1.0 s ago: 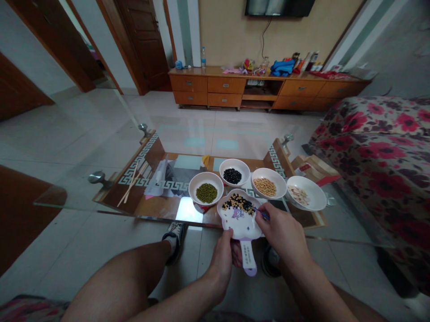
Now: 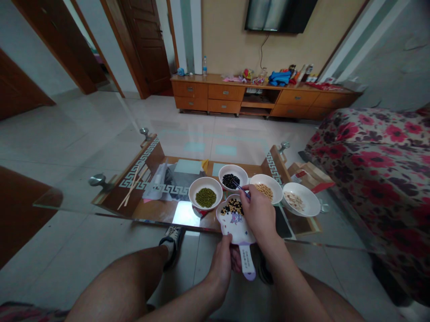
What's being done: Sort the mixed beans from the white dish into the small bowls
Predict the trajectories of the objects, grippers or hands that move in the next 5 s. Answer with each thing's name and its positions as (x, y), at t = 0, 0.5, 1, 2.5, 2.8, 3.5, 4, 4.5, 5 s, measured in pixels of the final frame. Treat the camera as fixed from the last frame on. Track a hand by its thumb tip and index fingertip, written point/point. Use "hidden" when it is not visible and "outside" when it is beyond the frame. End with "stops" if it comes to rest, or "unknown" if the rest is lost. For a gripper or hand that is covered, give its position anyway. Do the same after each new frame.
purple tweezers: (244, 191) (250, 215) (254, 217) (254, 218) (255, 216) (249, 194) (260, 207) (257, 216) (255, 216)
right hand: (243, 191)/(242, 190) (248, 213)/(249, 213) (252, 217)/(253, 218) (253, 219)/(254, 219) (252, 216)/(254, 216) (246, 193)/(247, 193) (255, 204)/(257, 205) (255, 217)/(255, 217) (255, 215)/(255, 216)

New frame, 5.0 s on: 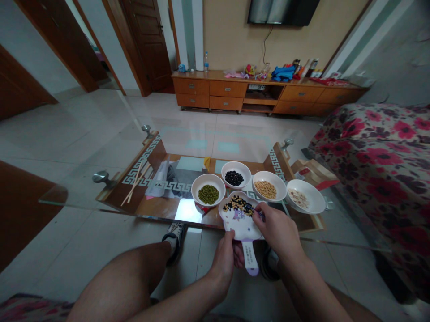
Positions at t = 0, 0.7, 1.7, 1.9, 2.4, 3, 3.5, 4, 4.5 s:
purple tweezers: (258, 213) (259, 213) (259, 212) (253, 208) (230, 205) (248, 215) (252, 217) stops
right hand: (258, 212)/(258, 213) (258, 213)/(259, 215) (257, 212)/(258, 214) (250, 207)/(250, 208) (228, 203)/(225, 203) (246, 216)/(246, 215) (250, 218)/(252, 220) stops

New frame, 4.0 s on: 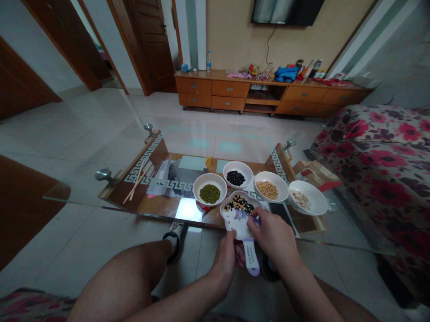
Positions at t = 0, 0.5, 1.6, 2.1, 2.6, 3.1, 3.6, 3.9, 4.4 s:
purple tweezers: (255, 217) (255, 217) (236, 206) (260, 215) (257, 216) (257, 215) (252, 210) (237, 207) (253, 209)
right hand: (251, 217)/(254, 218) (252, 217)/(253, 219) (233, 204)/(231, 203) (256, 213)/(258, 215) (255, 216)/(256, 216) (255, 215)/(255, 216) (248, 210)/(249, 210) (235, 207)/(233, 206) (248, 207)/(248, 206)

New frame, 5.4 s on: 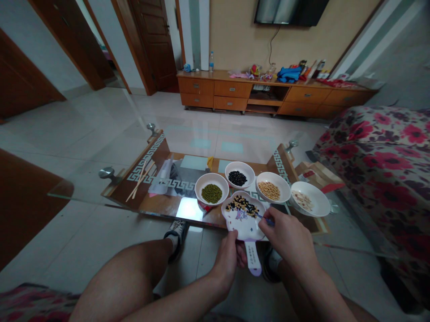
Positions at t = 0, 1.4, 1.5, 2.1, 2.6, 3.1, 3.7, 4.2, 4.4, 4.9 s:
purple tweezers: (266, 220) (259, 214) (255, 211) (238, 207) (267, 214) (266, 221) (264, 220) (264, 219) (263, 216) (233, 203)
right hand: (264, 219)/(267, 222) (256, 213)/(257, 215) (250, 210)/(251, 212) (236, 205)/(233, 204) (263, 213)/(265, 215) (264, 222)/(266, 223) (262, 221)/(263, 221) (262, 220)/(264, 221) (260, 215)/(262, 217) (231, 201)/(230, 202)

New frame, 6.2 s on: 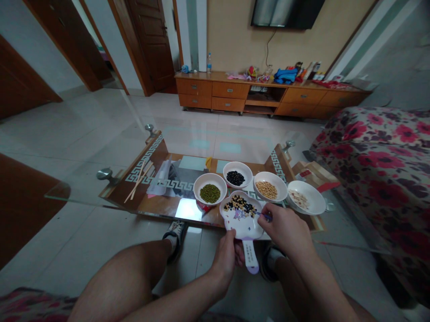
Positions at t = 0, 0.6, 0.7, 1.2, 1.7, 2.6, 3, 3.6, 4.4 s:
purple tweezers: (264, 216) (262, 215) (262, 215) (262, 214) (249, 206) (243, 204) (266, 211) (263, 218) (262, 215)
right hand: (263, 216)/(265, 217) (261, 214)/(263, 217) (261, 214)/(263, 217) (261, 214)/(262, 216) (244, 205)/(244, 206) (238, 201)/(237, 199) (261, 210)/(263, 212) (261, 218)/(264, 220) (259, 214)/(261, 216)

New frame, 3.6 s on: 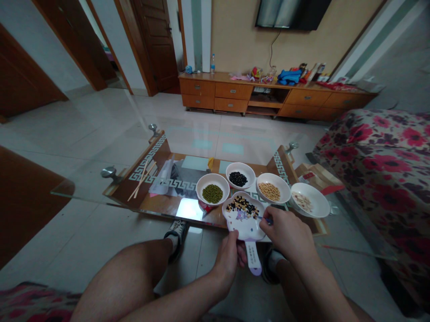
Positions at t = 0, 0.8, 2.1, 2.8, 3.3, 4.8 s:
purple tweezers: (266, 220) (265, 217) (260, 211) (256, 210) stops
right hand: (264, 219)/(267, 222) (262, 215)/(264, 218) (256, 209)/(257, 210) (254, 209)/(254, 210) (253, 209)/(254, 210) (249, 206)/(250, 205)

